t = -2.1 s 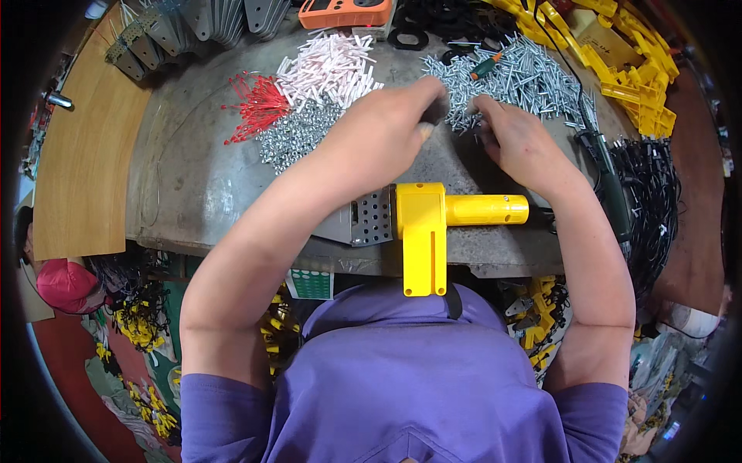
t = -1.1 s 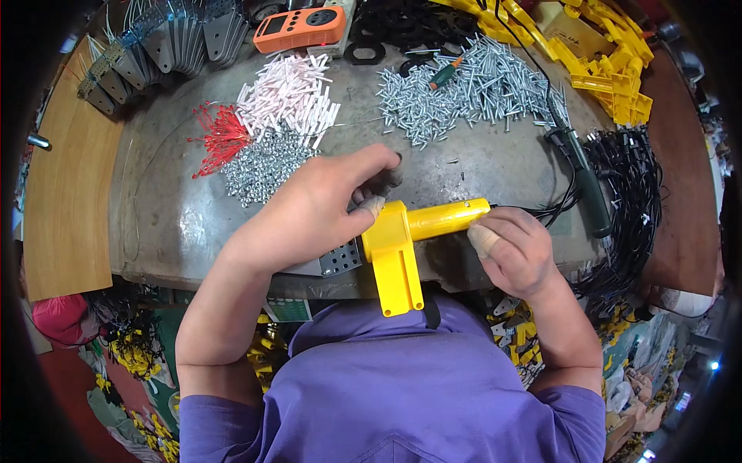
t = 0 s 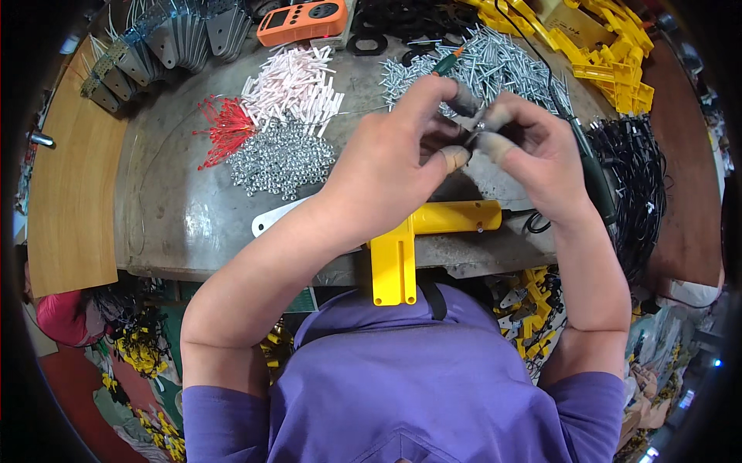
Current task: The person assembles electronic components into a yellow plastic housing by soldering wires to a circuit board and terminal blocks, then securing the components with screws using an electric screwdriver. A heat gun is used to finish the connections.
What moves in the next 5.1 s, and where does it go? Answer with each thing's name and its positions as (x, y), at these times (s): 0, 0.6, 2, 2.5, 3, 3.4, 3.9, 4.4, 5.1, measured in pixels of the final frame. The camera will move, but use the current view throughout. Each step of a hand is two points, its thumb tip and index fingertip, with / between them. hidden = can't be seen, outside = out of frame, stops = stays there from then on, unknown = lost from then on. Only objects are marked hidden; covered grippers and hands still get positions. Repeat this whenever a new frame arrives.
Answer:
yellow pipe welder with metal plate and cord: (394, 231) (393, 227) (397, 236) (392, 208) (392, 204) (392, 203) (407, 210) stops
dark green electric screwdriver: (596, 179) (596, 179) (596, 179) (596, 179) (596, 179) (596, 179) (637, 160) (590, 196) (580, 161)
long silver screws: (477, 130) (509, 198) hidden hidden hidden hidden hidden hidden hidden
left hand: (452, 162)/(451, 104) (441, 188)/(447, 148) (424, 242)/(421, 194) (393, 281)/(417, 237) (396, 281)/(419, 240) (396, 281)/(419, 242) (412, 296)/(430, 254) (423, 295)/(432, 253) (427, 287)/(432, 251)
right hand: (484, 142)/(484, 134) (511, 201)/(506, 195) (478, 242)/(476, 223) (455, 240)/(442, 218) (491, 216)/(488, 182) (521, 201)/(519, 179) (623, 178)/(628, 158) (582, 214)/(592, 138) (591, 181)/(563, 110)

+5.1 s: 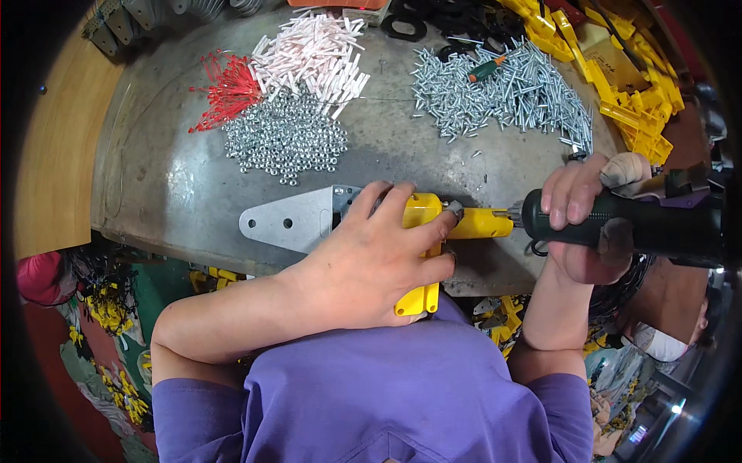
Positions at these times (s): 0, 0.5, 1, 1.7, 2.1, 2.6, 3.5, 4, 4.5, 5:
yellow pipe welder with metal plate and cord: (421, 215) (443, 202) (449, 199) (452, 198) (457, 204) (460, 212) (451, 228) (429, 237) stops
dark green electric screwdriver: (614, 222) (617, 309) (552, 384) (461, 444) (468, 447) (592, 392) (630, 257) (586, 221) (570, 217) (572, 215)
left hand: (422, 301)/(434, 266) (445, 291)/(456, 249) (420, 275)/(460, 239) (437, 289)/(463, 240) (439, 291)/(464, 249) (447, 294)/(477, 259) (443, 319)/(469, 282) (401, 281)/(398, 194) (397, 271)/(401, 202) (283, 200)/(285, 175)
right hand: (622, 247)/(612, 168) (626, 292)/(617, 206) (581, 372)/(544, 325) (455, 425)/(483, 352) (455, 392)/(469, 336) (637, 394)/(650, 282) (703, 288)/(654, 98) (630, 222)/(612, 194) (617, 210)/(596, 191) (614, 213)/(594, 190)

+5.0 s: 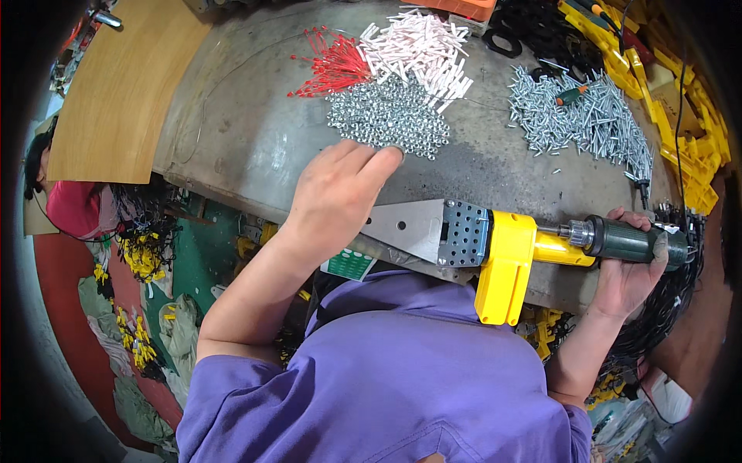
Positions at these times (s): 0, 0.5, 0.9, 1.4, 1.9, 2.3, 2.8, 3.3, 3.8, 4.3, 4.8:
dark green electric screwdriver: (628, 242) (626, 242) (630, 243) (630, 243) (646, 246) (635, 267) (631, 270) (632, 270) (624, 269) (618, 270) (615, 274)
left hand: (376, 179)/(386, 155) (460, 224)/(481, 193) (467, 220)/(490, 188) (467, 226)/(470, 212) (376, 160)/(371, 134) (332, 161)/(345, 140) (323, 152)/(323, 121) (313, 150)/(326, 117) (325, 158)/(335, 126) (452, 251)/(477, 232) (458, 261)/(477, 227)
right hand: (662, 247)/(648, 223) (665, 251)/(649, 222) (666, 254)/(652, 222) (667, 256)/(653, 224) (679, 259)/(668, 228) (671, 287)/(657, 254) (664, 286)/(650, 254) (665, 286)/(652, 254) (665, 282)/(650, 254) (659, 283)/(642, 252) (657, 292)/(643, 258)

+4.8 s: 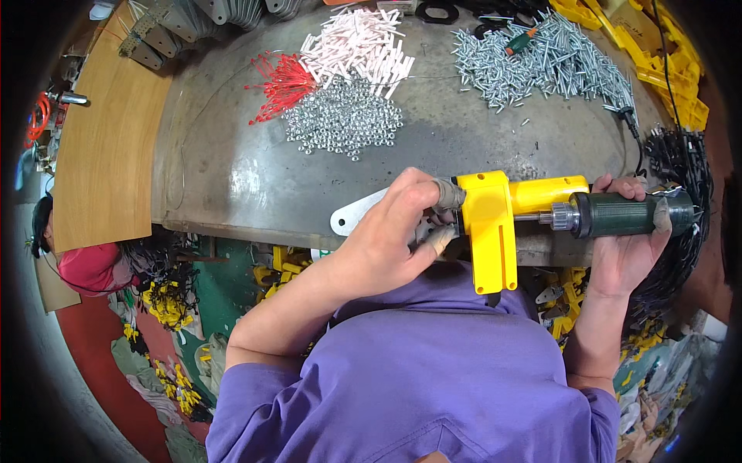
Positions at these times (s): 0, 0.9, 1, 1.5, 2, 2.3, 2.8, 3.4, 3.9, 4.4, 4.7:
yellow pipe welder with metal plate and cord: (486, 203) (480, 198) (481, 198) (497, 198) (381, 128) (368, 117) (354, 96) (354, 96) (354, 96) (352, 121) (348, 124)
dark green electric screwdriver: (623, 215) (674, 196) (661, 167) hidden hidden hidden hidden (654, 205) stops
left hand: (444, 238)/(448, 198) (441, 242)/(427, 191) (430, 246)/(420, 187) (414, 244)/(405, 194) (310, 191)/(276, 176) (284, 200)/(245, 178) (307, 234)/(272, 225) (350, 265)/(318, 217) (321, 255)/(285, 233) (344, 187)/(309, 153) (343, 189)/(308, 156)
right hand: (669, 222)/(644, 189) (680, 180)/(670, 180) (658, 185)/(673, 181) (641, 135)/(645, 114) outside outside outside (375, 262)/(343, 245) (376, 174)/(352, 125) (362, 74)/(324, 58) (360, 77)/(342, 56)

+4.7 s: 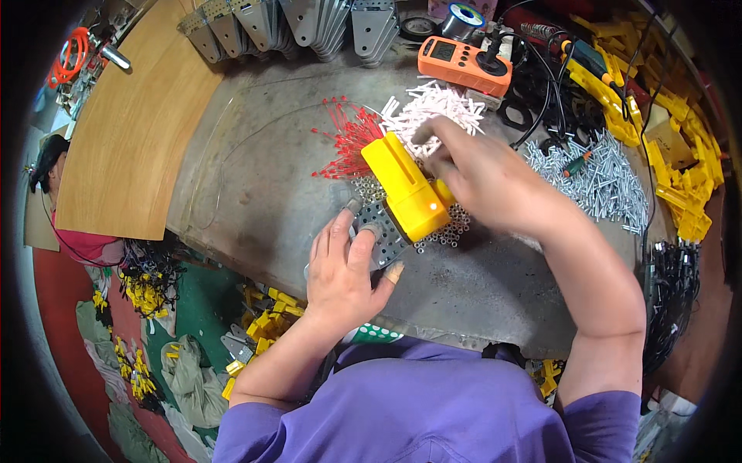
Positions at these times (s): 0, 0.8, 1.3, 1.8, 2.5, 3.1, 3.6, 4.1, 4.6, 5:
yellow pipe welder with metal plate and cord: (417, 211) (323, 274) (270, 373) (222, 403) hidden hidden hidden hidden hidden hidden
metal heating plate with two white wires: (372, 32) (372, 32) (372, 32) (372, 32) (372, 32) (372, 16) (457, 215) (474, 275) (484, 295) (488, 304)
black gasket ring: hidden hidden hidden hidden (519, 298) (509, 306) (548, 127) (566, 163) (562, 283) (508, 303)
left hand: (393, 267)/(374, 232) (343, 309)/(253, 276) (218, 357)/(219, 336) (253, 392)/(249, 383) (335, 288)/(344, 253) (378, 42)/(349, 27) (399, 247)/(400, 211) (473, 305)/(485, 267) (479, 322)/(500, 277) (499, 330)/(526, 277)

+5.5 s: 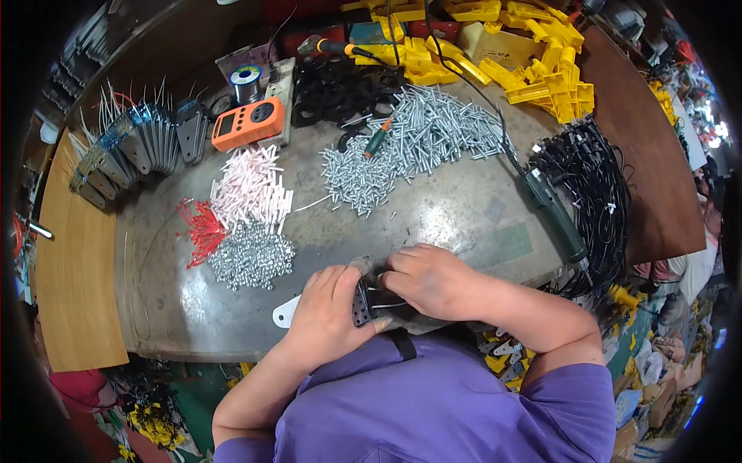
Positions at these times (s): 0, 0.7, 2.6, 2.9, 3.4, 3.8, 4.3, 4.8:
yellow plastic housing half: hidden hidden (539, 38) (533, 37) (534, 52) (517, 19) (474, 97) (396, 337)
left hand: (378, 321)/(365, 267) (373, 325)/(366, 285) (372, 323)/(363, 277) (374, 323)/(363, 278) (374, 321)/(361, 279) (377, 321)/(363, 277) (367, 343)/(347, 252) (380, 339)/(370, 293)
right hand: (403, 288)/(398, 280) (564, 73)/(569, 70) (552, 37)/(557, 27) (533, 52)/(537, 37) (548, 67)/(555, 66) (523, 35)/(523, 8) (547, 128)/(538, 114) (481, 156)/(469, 140)

